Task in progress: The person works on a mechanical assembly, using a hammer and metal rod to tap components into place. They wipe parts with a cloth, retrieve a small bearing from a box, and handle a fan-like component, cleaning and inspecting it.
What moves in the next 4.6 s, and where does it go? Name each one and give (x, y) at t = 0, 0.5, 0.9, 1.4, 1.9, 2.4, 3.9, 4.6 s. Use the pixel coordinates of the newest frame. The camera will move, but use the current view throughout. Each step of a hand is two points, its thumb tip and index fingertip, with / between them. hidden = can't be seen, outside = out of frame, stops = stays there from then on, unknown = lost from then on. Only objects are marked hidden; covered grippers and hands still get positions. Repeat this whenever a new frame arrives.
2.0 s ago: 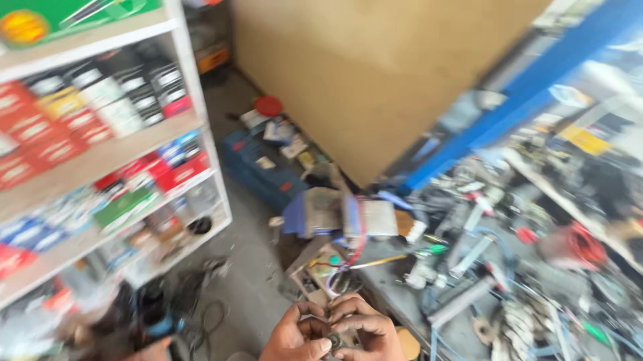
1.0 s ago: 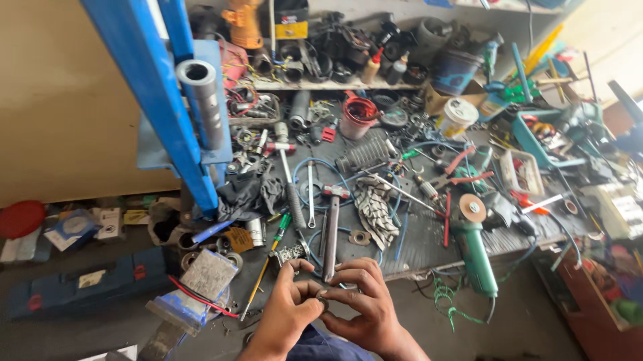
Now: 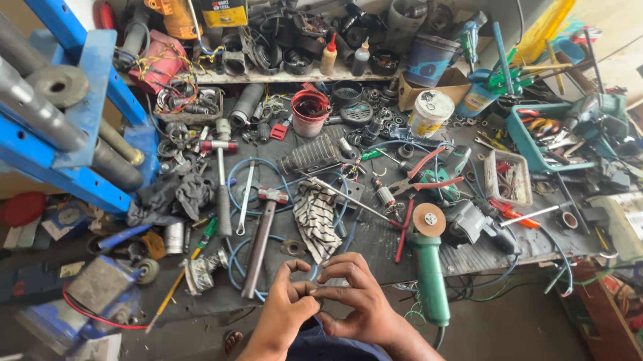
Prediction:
black and white striped cloth: (316, 219) (316, 219) (316, 219) (316, 219) (319, 206) (319, 211) (358, 295) (367, 299)
left hand: (315, 300)/(309, 266) (339, 311)/(327, 277) (347, 311)/(334, 279) (329, 243)/(314, 229) (334, 228)/(322, 217) (330, 234)/(321, 225) (376, 283)/(385, 278) (360, 290)/(363, 279)
right hand: (318, 313)/(315, 291) (348, 323)/(345, 303) (356, 326)/(354, 305) (368, 293)/(368, 274) (368, 287)/(368, 269) (368, 283)/(369, 266) (384, 290)/(388, 267) (387, 294)/(377, 283)

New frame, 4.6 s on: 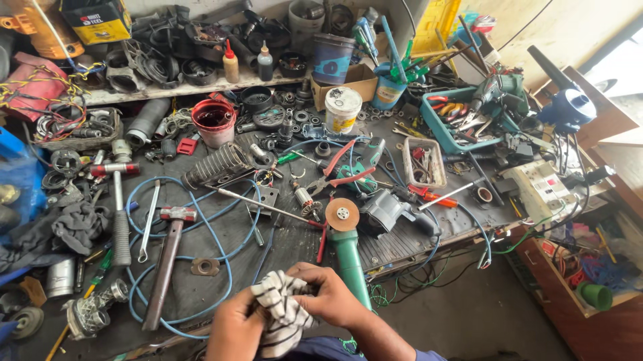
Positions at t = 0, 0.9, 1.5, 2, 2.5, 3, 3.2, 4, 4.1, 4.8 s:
small metal ball bearing: hidden hidden hidden hidden hidden hidden hidden (176, 270) (154, 275) (89, 331)
black and white striped cloth: (281, 309) (283, 306) (275, 299) (287, 301) (273, 295) (280, 290) (277, 287) (241, 266) (221, 240) (207, 210)
left hand: (271, 301)/(275, 289) (273, 286)/(272, 277) (273, 282)/(278, 269) (279, 288)/(283, 267) (263, 280)/(268, 272) (265, 287)/(266, 282) (255, 278)/(258, 277) (174, 278)/(180, 270) (151, 283)/(159, 279) (91, 339)/(102, 335)
right hand: (290, 301)/(282, 291) (294, 305)/(283, 291) (289, 296)/(293, 294) (294, 276)/(300, 263) (278, 288)/(276, 286) (280, 279)/(279, 278) (276, 265)/(272, 266) (228, 227)/(228, 221) (202, 234)/(212, 188) (81, 347)/(72, 318)

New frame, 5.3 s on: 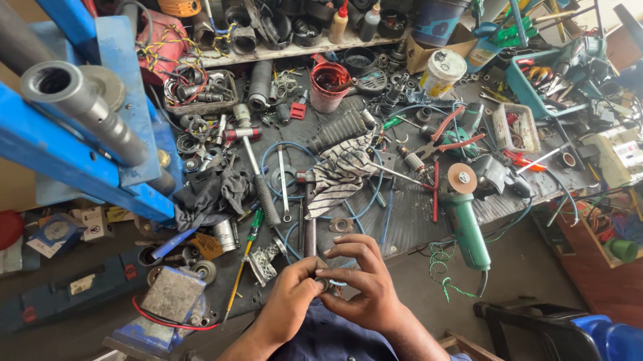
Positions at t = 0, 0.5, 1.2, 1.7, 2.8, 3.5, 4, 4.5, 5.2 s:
small metal ball bearing: (323, 284) (353, 265) (397, 265) (405, 269) (466, 267) (435, 261) (438, 267) (428, 264) hidden
left hand: (317, 283)/(331, 284) (349, 266)/(360, 265) (390, 266)/(398, 265) (397, 271)/(408, 265) (403, 257)/(404, 255) (445, 280)/(438, 267) (440, 281)/(434, 266) (428, 268)/(416, 247) (411, 226)/(412, 203)
right hand: (325, 293)/(320, 273) (356, 272)/(355, 252) (402, 274)/(403, 255) (410, 278)/(410, 259) (454, 268)/(473, 251) (428, 274)/(438, 249) (430, 280)/(440, 255) (422, 273)/(435, 254) (460, 319)/(464, 310)

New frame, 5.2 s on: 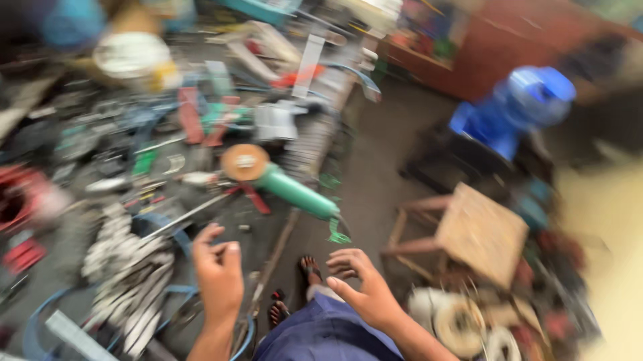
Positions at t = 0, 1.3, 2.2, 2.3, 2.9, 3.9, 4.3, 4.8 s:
brown cardboard box with white label: hidden outside outside outside outside (591, 216) (589, 211) (601, 218)
left hand: (233, 244)/(215, 225) outside/(630, 282) outside outside outside (537, 232)/(531, 224) (538, 235)/(560, 231) (559, 231)/(558, 231)
right hand: (331, 282)/(330, 267) outside outside outside outside (536, 251)/(565, 235) (527, 246)/(549, 225) (573, 243)/(583, 259)

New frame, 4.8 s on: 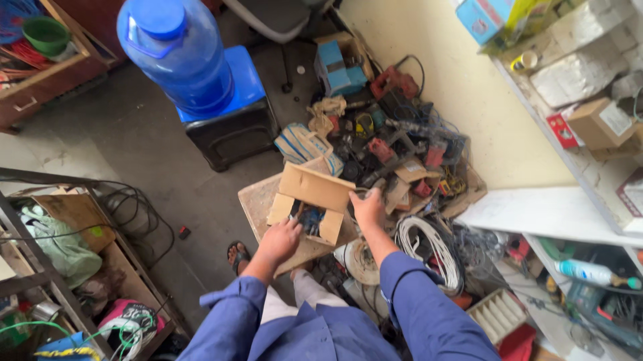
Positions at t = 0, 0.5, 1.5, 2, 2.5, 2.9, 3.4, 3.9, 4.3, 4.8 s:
bearing in clear and blue plastic packet: hidden hidden hidden hidden (339, 221) (322, 225) (334, 228) (381, 278) (423, 342) (429, 349)
left hand: (306, 229)/(308, 223) (299, 226)/(293, 193) (300, 216)/(295, 181) (352, 229)/(342, 221) (348, 220)/(344, 212) (331, 216)/(322, 209) (345, 216)/(343, 218) (366, 280)/(371, 265) (403, 357)/(408, 326) outside/(418, 332)
right hand: (344, 184)/(366, 188) (323, 215)/(347, 181) (331, 216)/(337, 180) (335, 218)/(338, 186) (336, 219)/(342, 185) (334, 219)/(341, 185) (345, 221)/(357, 200) (396, 289)/(385, 287) (443, 360)/(438, 347) outside/(443, 355)

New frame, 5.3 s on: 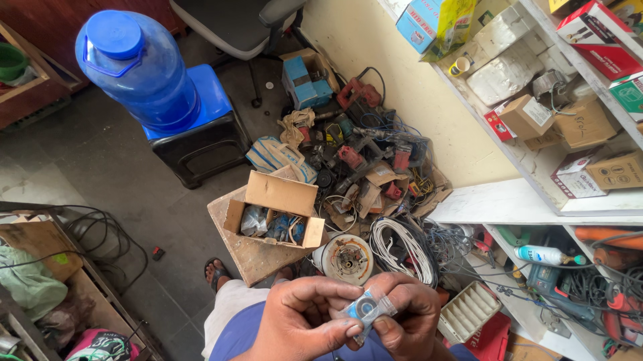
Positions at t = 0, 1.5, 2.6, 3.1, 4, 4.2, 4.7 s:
left hand: (351, 327)/(358, 294) (229, 202)/(225, 206) (262, 215)/(251, 199) (265, 238)/(264, 216) (273, 252)/(275, 233) (275, 247)/(275, 230) (276, 222)/(264, 234)
right hand: (374, 319)/(382, 320) (322, 225)/(319, 222) (295, 192)/(307, 175) (281, 228)/(284, 206) (279, 238)/(266, 214) (281, 241)/(268, 218) (279, 243)/(270, 211)

